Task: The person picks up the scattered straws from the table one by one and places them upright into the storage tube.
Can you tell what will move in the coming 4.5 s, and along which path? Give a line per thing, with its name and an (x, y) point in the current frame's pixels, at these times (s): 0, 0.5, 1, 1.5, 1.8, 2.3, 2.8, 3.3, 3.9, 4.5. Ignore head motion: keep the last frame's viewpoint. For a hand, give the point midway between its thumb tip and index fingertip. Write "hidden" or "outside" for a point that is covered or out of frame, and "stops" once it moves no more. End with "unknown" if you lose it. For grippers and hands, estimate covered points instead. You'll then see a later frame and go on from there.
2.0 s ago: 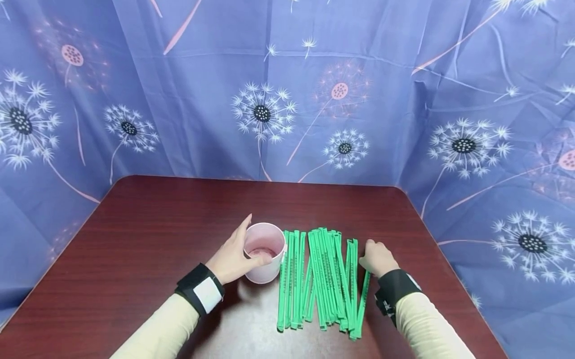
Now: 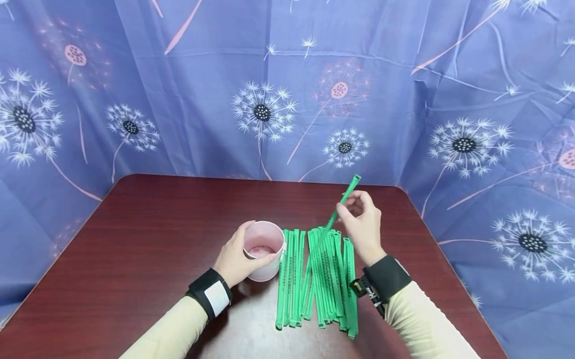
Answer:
green wrapped straw: (335, 216) (327, 203) (304, 219) (286, 230) (278, 230) (280, 222) stops
green wrapped straw: (352, 285) (352, 285) (352, 285) (352, 285) (352, 285) (352, 285) (347, 285) (352, 287) (338, 260) (315, 262)
left hand: (267, 238) (267, 238) (267, 238) (267, 238) (266, 238) (266, 234) (266, 232) (262, 230) (284, 237) (295, 238)
right hand: (345, 202) (339, 196) (309, 211) (292, 222) (291, 223) (340, 235) (355, 259) (350, 263) (328, 232) (291, 249)

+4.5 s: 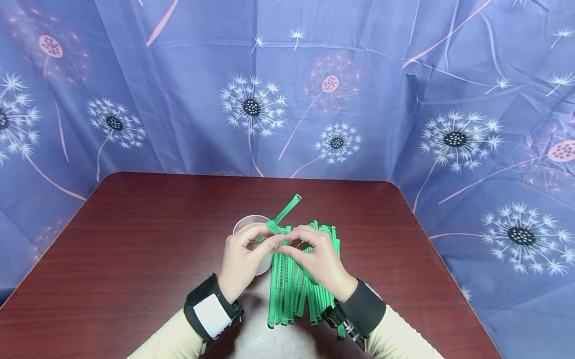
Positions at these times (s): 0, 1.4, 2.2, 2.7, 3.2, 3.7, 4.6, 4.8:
green wrapped straw: (299, 264) (217, 212) (231, 221) (234, 227) (235, 226) (226, 223) stops
green wrapped straw: hidden (339, 292) (338, 291) (343, 290) (343, 289) (343, 285) (304, 258) (295, 262)
left hand: (285, 236) (200, 189) (223, 203) (229, 211) (232, 214) (233, 221) (263, 231) (275, 233)
right hand: (281, 248) (327, 252) (334, 253) (347, 250) (352, 253) (347, 250) (298, 236) (285, 242)

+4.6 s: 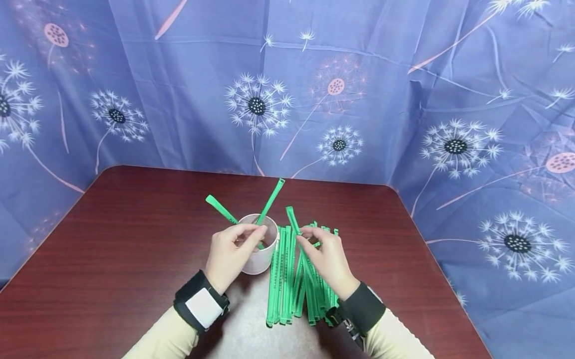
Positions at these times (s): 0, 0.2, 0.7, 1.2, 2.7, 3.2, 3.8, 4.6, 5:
green wrapped straw: (306, 258) (298, 262) (293, 265) (281, 246) (240, 222) stops
green wrapped straw: (339, 267) (339, 267) (339, 267) (339, 267) (338, 276) (340, 280) (342, 280) (338, 277) (327, 260)
left hand: (267, 230) (279, 232) (280, 239) (263, 221) (226, 207) (230, 213) (227, 219) (238, 225) (256, 231)
right hand: (301, 236) (288, 242) (281, 248) (286, 251) (337, 260) (339, 261) (339, 259) (337, 253) (323, 242)

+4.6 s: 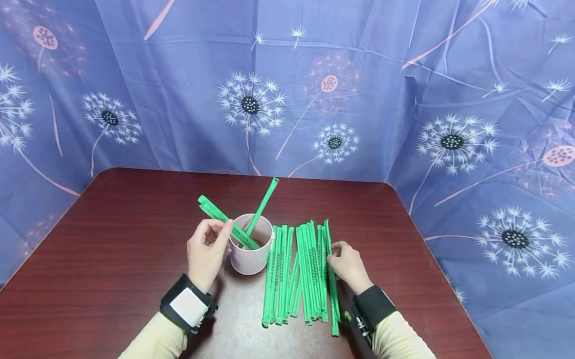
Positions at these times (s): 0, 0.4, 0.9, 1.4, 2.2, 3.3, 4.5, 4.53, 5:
green wrapped straw: (332, 276) (318, 259) (291, 257) (283, 263) (247, 230) (216, 216) (226, 228) stops
green wrapped straw: hidden (331, 257) (331, 257) (331, 257) (331, 257) (331, 286) (334, 291) (334, 291) (319, 273)
left hand: (231, 225) (249, 231) (269, 235) (270, 236) (225, 207) (193, 199) (222, 224) (223, 224) (234, 231)
right hand: (333, 252) (318, 241) (289, 247) (277, 256) (282, 256) (334, 259) (329, 264) (329, 263) (320, 250)

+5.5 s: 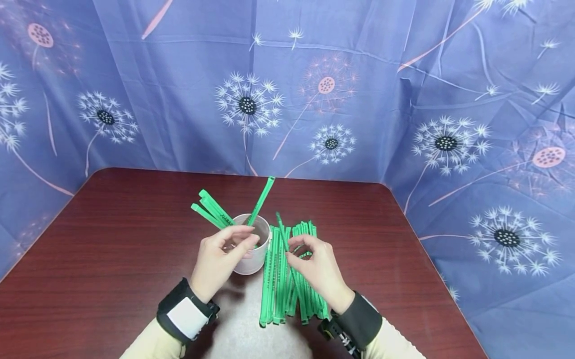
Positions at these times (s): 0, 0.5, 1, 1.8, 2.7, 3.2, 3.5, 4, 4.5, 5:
green wrapped straw: (291, 264) (286, 273) (281, 264) (214, 213) (221, 225) stops
green wrapped straw: hidden hidden hidden hidden (322, 276) (324, 275) (323, 274) (322, 267) (318, 264) (316, 260)
left hand: (258, 235) (272, 251) (260, 238) (199, 206) (216, 215) (222, 221) (224, 223) (219, 226) (226, 231) (225, 231)
right hand: (290, 251) (277, 262) (280, 262) (301, 257) (320, 262) (325, 262) (326, 263) (326, 256) (323, 254) (321, 252)

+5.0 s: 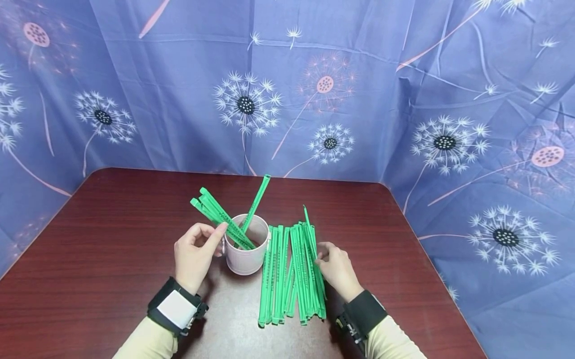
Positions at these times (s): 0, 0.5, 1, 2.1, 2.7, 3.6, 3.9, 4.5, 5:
green wrapped straw: (314, 260) (302, 244) (274, 243) (248, 238) (214, 218) (220, 226) (221, 228) stops
left hand: (224, 231) (237, 232) (254, 233) (236, 225) (204, 211) (218, 223) (219, 225) (220, 230) (229, 233)
right hand: (320, 252) (305, 241) (280, 251) (275, 261) (293, 254) (319, 262) stops

